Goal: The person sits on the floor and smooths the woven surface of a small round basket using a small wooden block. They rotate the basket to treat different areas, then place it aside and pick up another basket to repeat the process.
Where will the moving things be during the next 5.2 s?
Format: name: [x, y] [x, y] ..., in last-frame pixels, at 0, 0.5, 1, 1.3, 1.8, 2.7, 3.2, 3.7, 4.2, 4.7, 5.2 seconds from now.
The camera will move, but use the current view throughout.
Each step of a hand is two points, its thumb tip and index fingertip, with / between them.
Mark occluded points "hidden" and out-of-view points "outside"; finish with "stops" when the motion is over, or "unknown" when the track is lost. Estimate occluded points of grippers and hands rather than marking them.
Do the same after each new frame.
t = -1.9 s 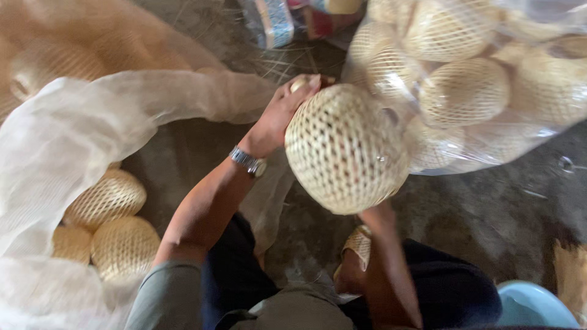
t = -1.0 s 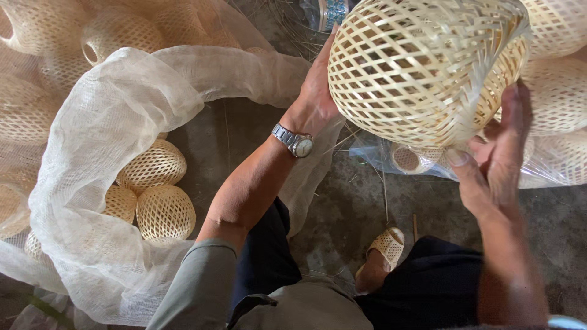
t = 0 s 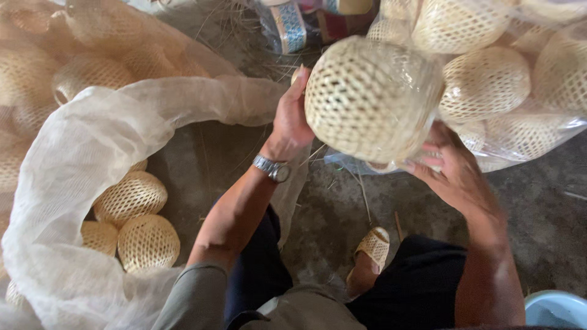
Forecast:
round woven bamboo basket: [374, 101] [368, 98] [318, 56] [310, 56] [300, 59] [351, 70] [372, 117] [365, 165] [365, 155] [353, 123] [349, 132]
small cylindrical wooden block: [299, 74] hidden hidden hidden hidden hidden [311, 91] [375, 146] [405, 140] [415, 138] [410, 97]
left hand: [301, 70]/[328, 67] [294, 73]/[321, 70] [244, 71]/[276, 56] [239, 75]/[266, 60] [230, 75]/[259, 59] [273, 79]/[308, 66] [322, 97]/[326, 81] [377, 165]/[379, 127] [348, 130]/[342, 101] [302, 91]/[318, 93] [320, 97]/[319, 104]
right hand: [411, 164]/[427, 119] [439, 148]/[435, 128] [408, 151]/[412, 136] [391, 162]/[396, 138] [384, 180]/[390, 155] [373, 188]/[375, 166] [437, 134]/[440, 128] [381, 155]/[390, 134] [405, 142]/[411, 128] [418, 146]/[424, 126] [369, 194]/[364, 193]

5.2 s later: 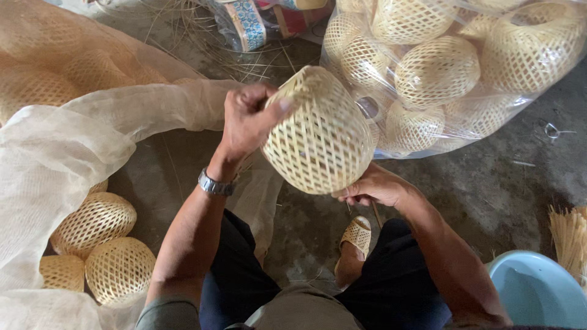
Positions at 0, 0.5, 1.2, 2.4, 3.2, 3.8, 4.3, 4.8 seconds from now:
round woven bamboo basket: [319, 130] [295, 69] [269, 61] [269, 61] [269, 60] [269, 60] [268, 61] [295, 113]
small cylindrical wooden block: [375, 90] [365, 45] hidden hidden hidden hidden hidden [347, 160]
left hand: [285, 98]/[285, 104] [210, 70]/[226, 54] [173, 69]/[210, 52] [175, 69]/[206, 51] [176, 67]/[208, 52] [177, 68]/[210, 53] [176, 69]/[208, 53] [237, 70]/[240, 97]
right hand: [345, 190]/[340, 188] [428, 121]/[402, 132] [376, 162]/[379, 148] [369, 172]/[374, 151] [363, 174]/[366, 157] [362, 174]/[366, 156] [364, 171]/[364, 154] [395, 132]/[361, 144]

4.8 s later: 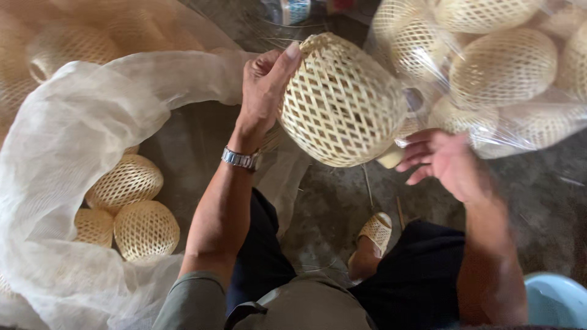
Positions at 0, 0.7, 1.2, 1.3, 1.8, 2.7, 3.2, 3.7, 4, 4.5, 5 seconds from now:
round woven bamboo basket: [342, 101] [337, 122] [346, 97] [346, 96] [357, 92] [355, 94] [358, 93] [352, 91] [358, 109] [376, 91] [354, 104]
small cylindrical wooden block: [391, 157] [366, 177] [387, 147] [385, 145] [396, 147] [392, 150] [407, 150] [404, 151] [404, 154] [404, 159] [404, 164]
left hand: [289, 48]/[286, 78] [317, 74]/[316, 88] [305, 58]/[304, 78] [302, 55]/[301, 76] [319, 66]/[311, 79] [317, 76]/[308, 85] [301, 65]/[298, 79] [300, 68]/[299, 74] [337, 103]/[328, 95] [323, 71]/[325, 76] [296, 63]/[302, 82]
right hand: [446, 133]/[402, 141] [359, 189]/[350, 182] [376, 142]/[385, 138] [377, 140]/[383, 135] [381, 138]/[387, 131] [379, 146]/[385, 148] [383, 146]/[396, 144] [384, 162]/[389, 147] [370, 164]/[369, 147] [405, 136]/[417, 138] [394, 184]/[392, 177]

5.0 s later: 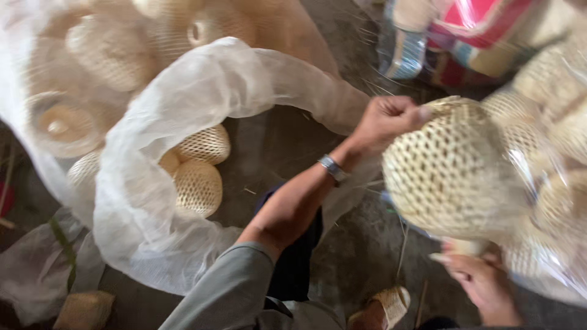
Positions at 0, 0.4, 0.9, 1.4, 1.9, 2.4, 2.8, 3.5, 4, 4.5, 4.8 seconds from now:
round woven bamboo basket: [453, 170] [461, 172] [446, 150] [434, 161] [476, 151] [448, 154] [474, 148] [455, 145] [441, 149] [455, 147] [454, 146]
small cylindrical wooden block: [468, 247] [471, 238] [475, 228] [432, 235] [486, 230] [450, 239] [485, 226] [497, 222] [435, 237] [505, 226] [447, 249]
left hand: [429, 113]/[420, 130] [457, 149]/[440, 134] [419, 95]/[403, 111] [439, 109]/[426, 113] [450, 126]/[427, 131] [434, 86]/[412, 102] [462, 120]/[439, 125] [426, 89]/[414, 110] [456, 82]/[431, 96] [440, 97]/[422, 113] [444, 78]/[426, 89]
right hand: [449, 259]/[450, 252] [447, 238]/[455, 240] [444, 226]/[450, 222] [406, 246]/[411, 226] [476, 203]/[494, 208] [422, 255]/[425, 240] [478, 206]/[481, 207] [464, 222]/[473, 220] [406, 252]/[412, 232] [477, 212]/[483, 219] [420, 264]/[424, 247]

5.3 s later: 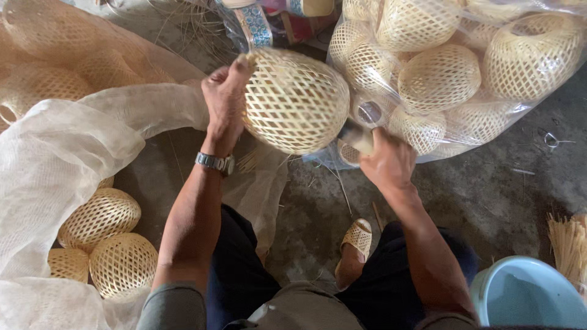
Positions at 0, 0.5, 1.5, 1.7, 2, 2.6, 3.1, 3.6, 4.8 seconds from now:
round woven bamboo basket: [294, 101] [251, 92] [318, 111] [326, 116] [324, 123] [320, 124] [302, 127] [306, 134] [308, 137]
small cylindrical wooden block: [360, 140] [324, 213] [320, 268] stops
left hand: [236, 61]/[238, 82] [195, 83]/[222, 73] [245, 85]/[259, 80] [259, 93]/[264, 71] [264, 87]/[282, 71] [271, 90]/[284, 73] [249, 87]/[273, 91] [255, 88]/[277, 94] [258, 92]/[277, 95]
right hand: [359, 150]/[366, 140] [321, 218]/[325, 210] [394, 126]/[386, 92] [389, 130]/[384, 96] [397, 136]/[384, 95] [387, 132]/[373, 95] [372, 127]/[361, 100] [367, 143]/[354, 107] [355, 162]/[349, 118]

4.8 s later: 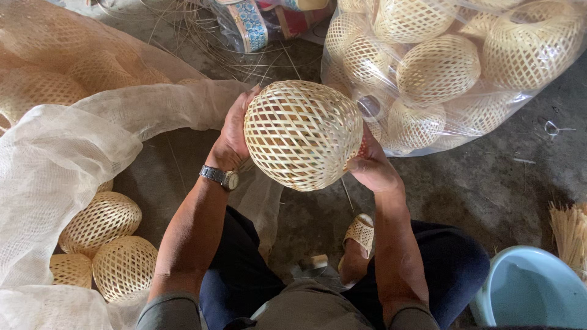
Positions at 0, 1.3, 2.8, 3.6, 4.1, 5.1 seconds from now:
round woven bamboo basket: [304, 135] [313, 134] [319, 111] [305, 118] [308, 116] [288, 111]
left hand: [251, 89]/[271, 93] [267, 94]/[291, 91] [250, 95]/[273, 99] [243, 86]/[269, 81] [247, 86]/[277, 86] [239, 87]/[264, 86]
right hand: [352, 160]/[345, 115] [342, 145]/[354, 108] [365, 147]/[375, 104] [327, 151]/[362, 106] [329, 143]/[362, 104] [341, 137]/[346, 108]

